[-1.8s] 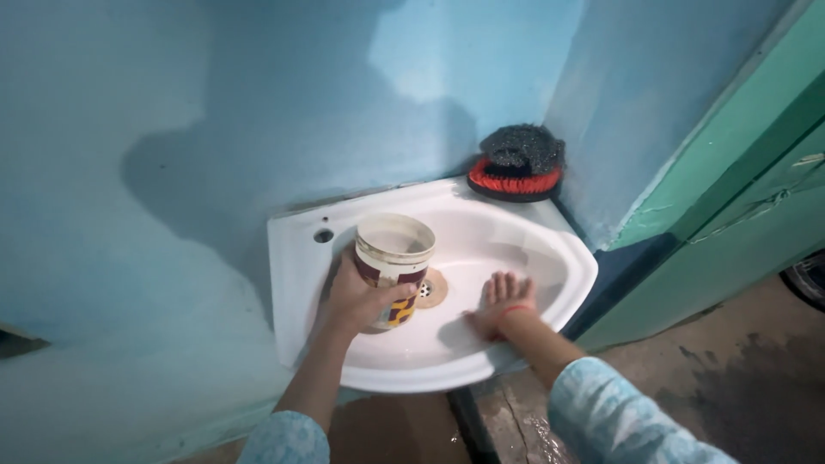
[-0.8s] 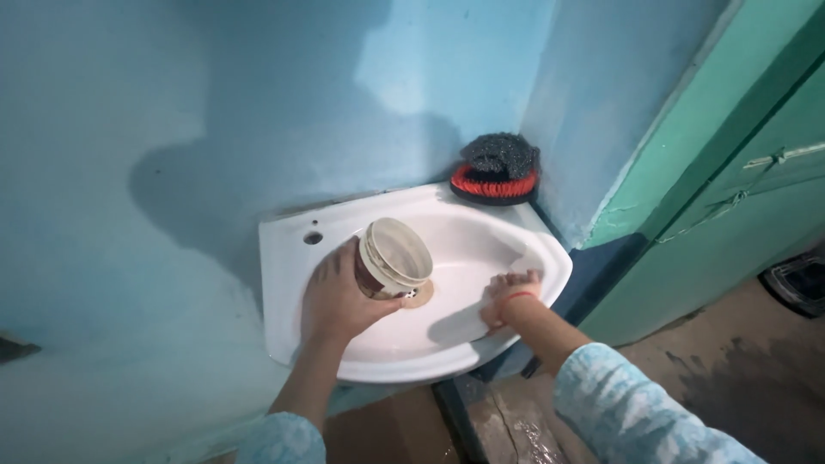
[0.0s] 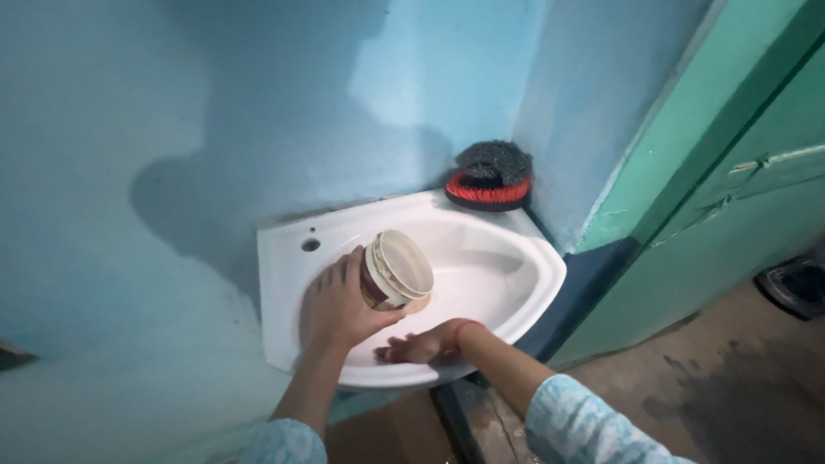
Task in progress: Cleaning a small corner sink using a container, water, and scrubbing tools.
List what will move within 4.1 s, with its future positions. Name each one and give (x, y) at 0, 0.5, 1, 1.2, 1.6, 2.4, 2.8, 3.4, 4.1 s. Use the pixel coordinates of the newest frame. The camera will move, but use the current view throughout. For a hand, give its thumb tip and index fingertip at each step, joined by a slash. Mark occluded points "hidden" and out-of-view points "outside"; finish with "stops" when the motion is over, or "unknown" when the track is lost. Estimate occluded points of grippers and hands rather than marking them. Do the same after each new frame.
white plastic tub with maroon and yellow label: (393, 273) (392, 270) (392, 271) (385, 269) (384, 263) stops
left hand: (400, 313)/(357, 244) (403, 311)/(357, 244) (401, 310)/(354, 245) (399, 306)/(350, 244) (400, 298)/(347, 244) (398, 289)/(344, 244) stops
right hand: (397, 367)/(382, 351) (400, 355)/(397, 337) (412, 365)/(396, 339) (449, 338)/(440, 315) (427, 302)/(428, 286) (380, 335)/(373, 327) (446, 322)/(460, 295) (486, 330)/(495, 290) (398, 358)/(394, 344)

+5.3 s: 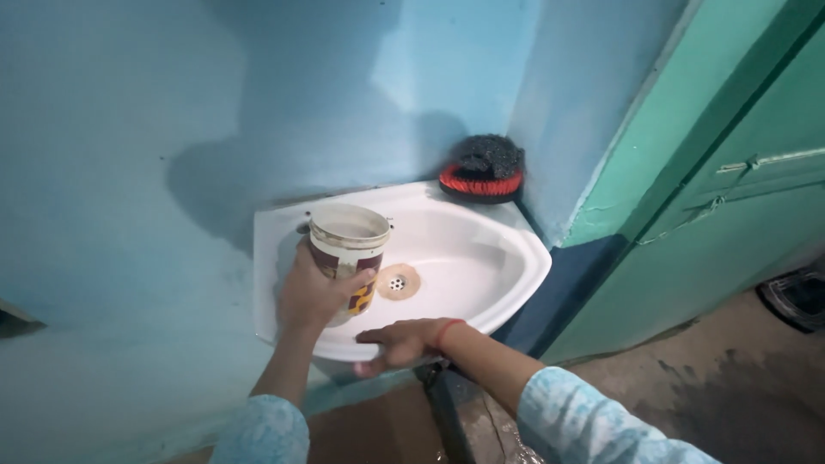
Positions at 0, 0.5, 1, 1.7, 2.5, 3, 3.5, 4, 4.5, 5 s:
white plastic tub with maroon and yellow label: (347, 255) (346, 259) (348, 263) (351, 267) (355, 279) (353, 275) (363, 275) (364, 277) (372, 279) (373, 277)
left hand: (370, 272)/(315, 236) (370, 278)/(317, 239) (370, 283)/(322, 241) (370, 288)/(321, 245) (372, 298)/(327, 252) (371, 296)/(319, 256) (376, 305)/(326, 252) (383, 308)/(327, 257) stops
right hand: (360, 373)/(362, 339) (455, 322)/(459, 318) (366, 347)/(359, 339) (421, 335)/(424, 315) (450, 336)/(454, 315) (451, 329)/(451, 306) (437, 354)/(417, 343) (391, 345)/(393, 339) (403, 335)/(411, 337) (399, 340)/(411, 340)

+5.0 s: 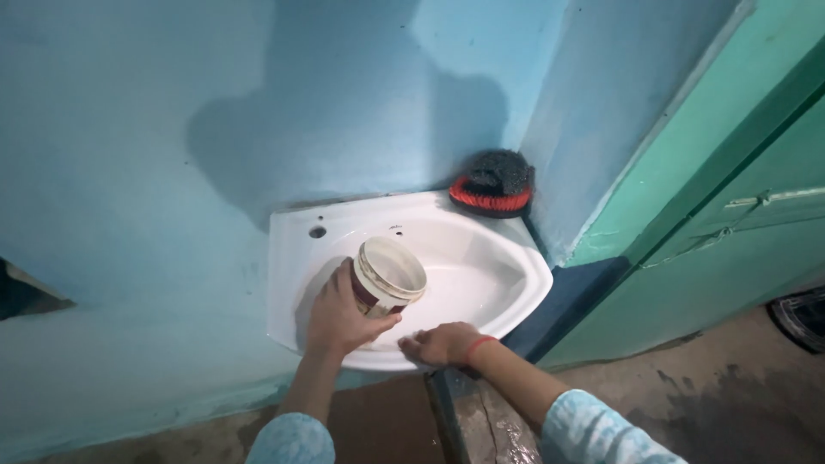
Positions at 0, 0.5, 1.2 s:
right hand: (407, 342)/(418, 341) (425, 342)/(431, 342) (436, 331)/(451, 338)

